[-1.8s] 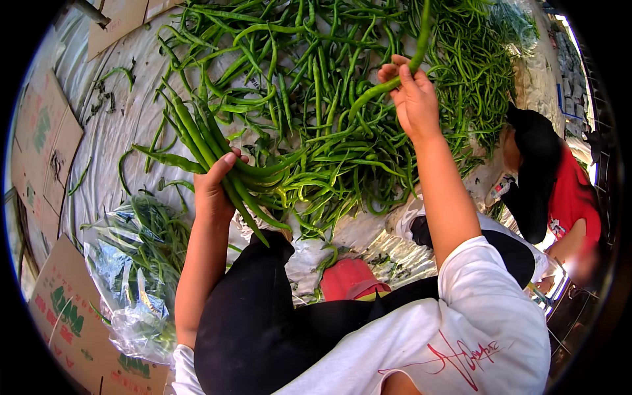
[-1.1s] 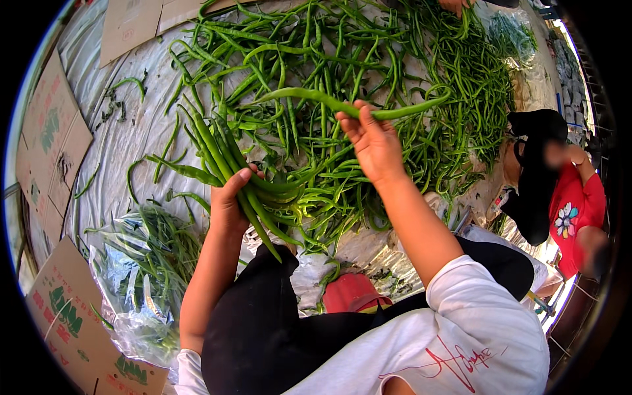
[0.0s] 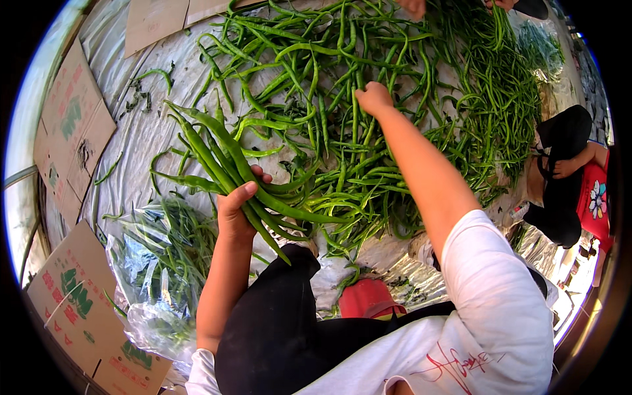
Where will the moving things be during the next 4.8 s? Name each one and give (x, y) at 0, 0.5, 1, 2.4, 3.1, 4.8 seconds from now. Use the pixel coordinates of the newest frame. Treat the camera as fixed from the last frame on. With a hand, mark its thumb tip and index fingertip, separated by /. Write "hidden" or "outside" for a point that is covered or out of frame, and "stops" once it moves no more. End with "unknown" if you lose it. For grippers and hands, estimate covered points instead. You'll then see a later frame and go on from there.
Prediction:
large bunch of green chili peppers: (227, 173) (233, 168) (242, 171) (235, 180) (246, 173) (216, 193)
curved green chili pepper: hidden (420, 78) (416, 50) (400, 67) (250, 157) hidden
left hand: (249, 185)/(247, 165) (256, 189)/(254, 164) (274, 211)/(272, 177) (240, 190)/(256, 162) (253, 185)/(266, 147) (205, 201)/(218, 160)
right hand: (357, 89)/(363, 90) (427, 106)/(413, 105) (454, 95)/(455, 84) (407, 54)/(399, 49) (228, 137)/(233, 124) (416, 103)/(416, 105)

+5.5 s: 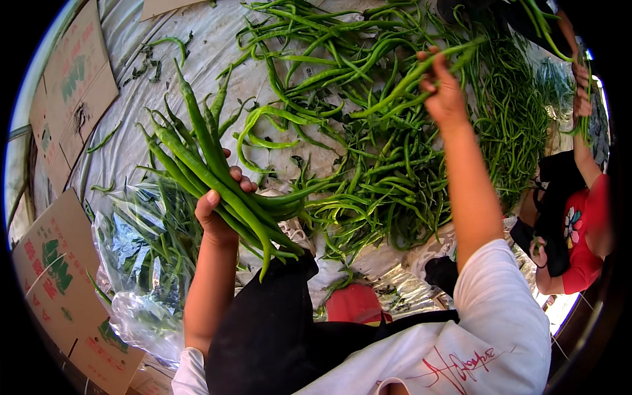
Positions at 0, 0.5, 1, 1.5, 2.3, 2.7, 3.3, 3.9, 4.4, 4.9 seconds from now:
large bunch of green chili peppers: (215, 183) (217, 172) (213, 166) (215, 160) (213, 155) (199, 165) (196, 162) (262, 125) (549, 363) (543, 341)
handful of green chili peppers: (415, 77) (364, 61) (414, 99) (416, 72) (298, 71) (386, 107) (296, 73) (570, 196) (538, 369) (541, 345)
left hand: (209, 195)/(225, 151) (209, 188)/(227, 144) (208, 182)/(224, 141) (209, 176)/(227, 134) (206, 171)/(225, 128) (192, 180)/(212, 138) (190, 174)/(209, 136) (264, 153)/(293, 74) (533, 378)/(551, 347) (547, 352)/(549, 334)
right hand: (429, 57)/(419, 55) (393, 53)/(383, 47) (440, 111)/(431, 96) (405, 44)/(409, 48) (328, 73)/(320, 69) (401, 122)/(395, 113) (300, 69)/(295, 66) (604, 165)/(594, 129) unknown

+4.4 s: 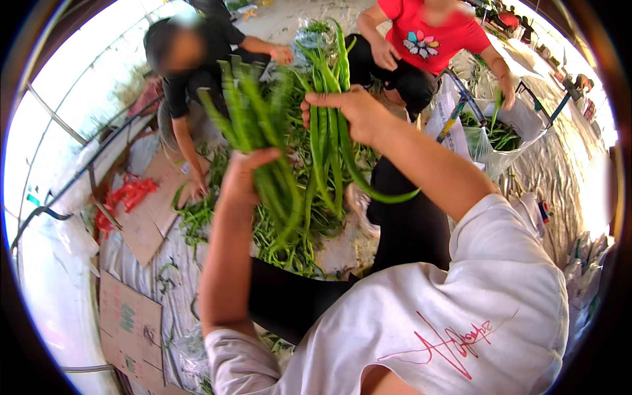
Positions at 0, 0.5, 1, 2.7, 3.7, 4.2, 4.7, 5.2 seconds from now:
large bunch of green chili peppers: (262, 143) (373, 104) (379, 86) hidden hidden hidden hidden hidden
handful of green chili peppers: (329, 123) (391, 100) (386, 89) hidden hidden hidden hidden hidden
curved green chili pepper: hidden hidden hidden hidden hidden (266, 207) (231, 243) hidden
left hand: (273, 153)/(273, 137) (391, 88)/(384, 91) (398, 56)/(378, 65) unknown
right hand: (309, 95)/(306, 97) (387, 74)/(372, 87) (397, 63)/(384, 60) (399, 73)/(391, 74) (311, 215)/(310, 203) (255, 180)/(254, 183) (260, 210)/(263, 209) (254, 166)/(257, 170)

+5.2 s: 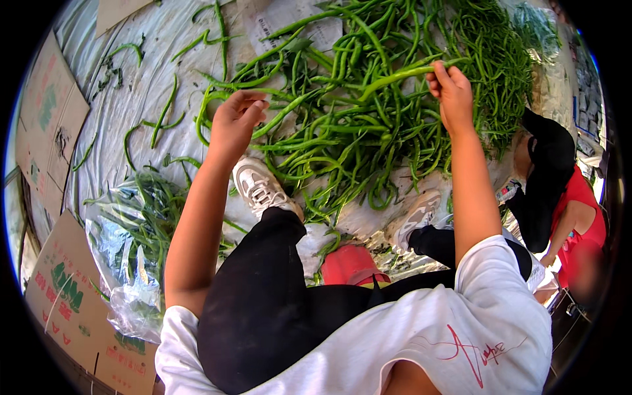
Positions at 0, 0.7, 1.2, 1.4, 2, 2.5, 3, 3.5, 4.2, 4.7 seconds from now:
bunch of long green chili peppers: (407, 74) (413, 110) (256, 107) (243, 95) (300, 133) (254, 110) (217, 104) (229, 74) (241, 95) (248, 88)
slender green chili pepper: hidden hidden (376, 30) (410, 29) (312, 110) hidden hidden hidden hidden hidden
straight green chili pepper: hidden hidden hidden hidden hidden (311, 20) (311, 39) (313, 10) (251, 62) hidden
left hand: (261, 103)/(264, 96) (312, 107)/(311, 83) (269, 95)/(266, 101) (256, 93)/(256, 94) (315, 142)/(313, 140) (271, 106)/(268, 110) (229, 94)/(228, 95) (252, 70)/(241, 64) (263, 90)/(258, 86) (264, 89)/(266, 90)
right hand: (436, 63)/(428, 67) (472, 89)/(455, 80) (384, 44)/(380, 39) (410, 45)/(395, 40) (330, 98)/(322, 87) (346, 25)/(346, 20) (344, 42)/(343, 37) (316, 48)/(309, 52) (373, 32)/(391, 39) (419, 44)/(413, 44)

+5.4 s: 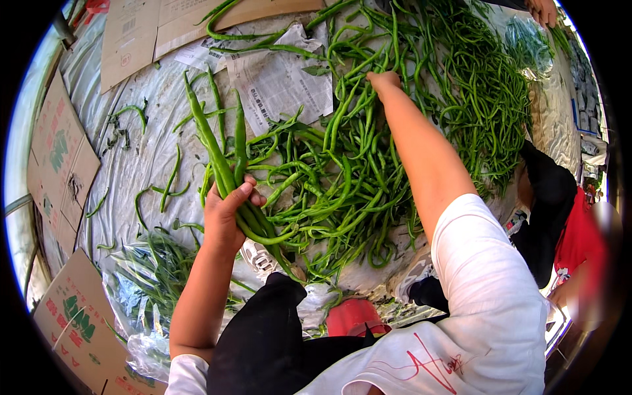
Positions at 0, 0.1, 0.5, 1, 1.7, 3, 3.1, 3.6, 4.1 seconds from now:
bunch of long green chili peppers: (229, 183) (228, 182) (236, 179) (262, 197) (215, 199) (246, 177) (276, 164) (372, 186) (465, 176)
pair of green chili peppers: (363, 94) (372, 76) (446, 72) (292, 222) hidden hidden hidden hidden hidden
light green chili pepper: hidden hidden hidden hidden (397, 114) (411, 103) (423, 119) (390, 208) hidden
left hand: (247, 185)/(245, 166) (243, 184)/(243, 167) (251, 179)/(253, 172) (270, 191)/(271, 171) (222, 186)/(222, 173) (265, 172)/(263, 155) (299, 163)/(293, 145) (389, 185)/(387, 166) (403, 264)/(414, 206)
right hand: (365, 73)/(376, 78) (365, 63)/(372, 67) (468, 59)/(456, 56) (309, 224)/(290, 221) (394, 73)/(381, 78) (422, 95)/(405, 89) (431, 113)/(410, 104) (409, 197)/(390, 198) (468, 161)/(465, 158)

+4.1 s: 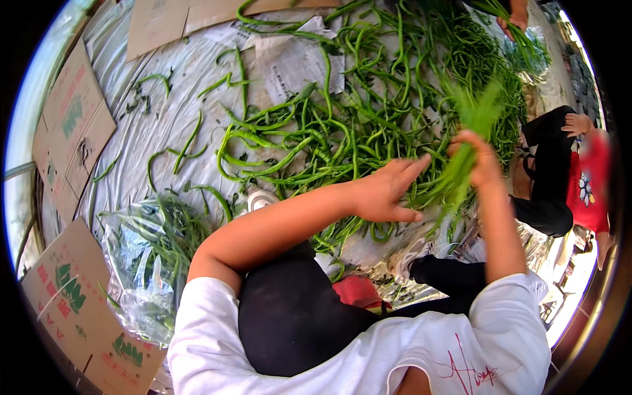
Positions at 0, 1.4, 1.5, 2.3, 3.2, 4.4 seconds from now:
bunch of long green chili peppers: (466, 148) (565, 216) (566, 217) hidden hidden hidden
dark green chili pepper: hidden (294, 145) (295, 149) (306, 78) hidden hidden
small bunch of green chili peppers: hidden hidden hidden hidden (353, 80) (367, 100)
left hand: (413, 213)/(422, 159) (307, 94)/(314, 102) (306, 99)/(313, 107) (318, 90)/(318, 89) (314, 81)/(316, 53) (361, 135)/(344, 100)
right hand: (469, 134)/(466, 134) (573, 213)/(573, 215) (573, 211)/(573, 213) (377, 101)/(378, 95) (369, 84)/(365, 80) (358, 95)/(361, 100)

